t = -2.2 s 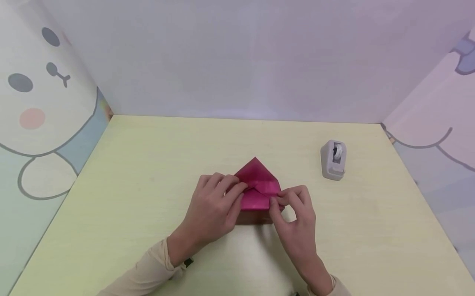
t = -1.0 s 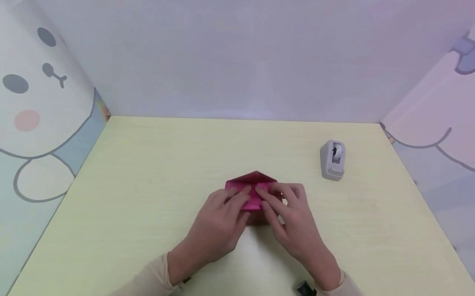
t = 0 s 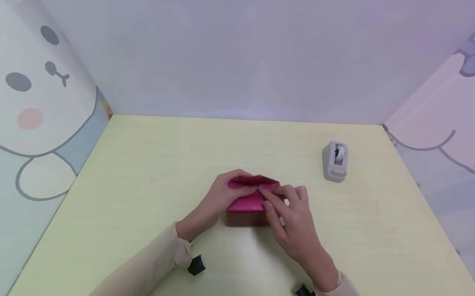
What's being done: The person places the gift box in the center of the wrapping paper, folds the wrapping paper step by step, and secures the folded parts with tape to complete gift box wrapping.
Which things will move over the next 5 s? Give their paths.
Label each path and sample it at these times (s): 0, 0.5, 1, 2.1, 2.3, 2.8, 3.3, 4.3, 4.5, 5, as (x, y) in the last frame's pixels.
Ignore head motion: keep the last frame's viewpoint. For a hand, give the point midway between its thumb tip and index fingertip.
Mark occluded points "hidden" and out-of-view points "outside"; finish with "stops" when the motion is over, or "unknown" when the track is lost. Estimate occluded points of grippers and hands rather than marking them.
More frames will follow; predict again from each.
left hand: (257, 185) (257, 185) (251, 186) (247, 200) (247, 201) (249, 203) (247, 206) (247, 211) stops
right hand: (265, 197) (262, 181) (254, 182) (251, 203) (251, 202) (252, 205) (250, 210) (282, 196) (331, 168) (346, 169)

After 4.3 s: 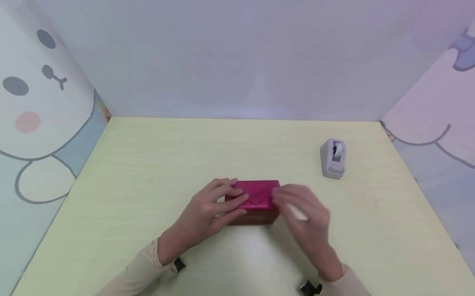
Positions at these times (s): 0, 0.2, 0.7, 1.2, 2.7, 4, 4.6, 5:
piece of clear tape: hidden hidden hidden hidden (336, 179) (257, 200) (252, 202) (252, 203)
right hand: (280, 194) (329, 166) (344, 166) (345, 166) (337, 186) (260, 196) stops

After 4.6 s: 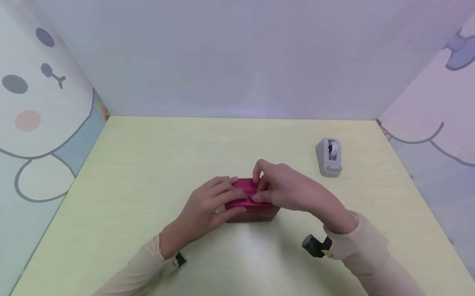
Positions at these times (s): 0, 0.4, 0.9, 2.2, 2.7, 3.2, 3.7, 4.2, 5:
right hand: (255, 194) (256, 194) (257, 199) (264, 195) (266, 193) (265, 196) (266, 203) (272, 193) unknown

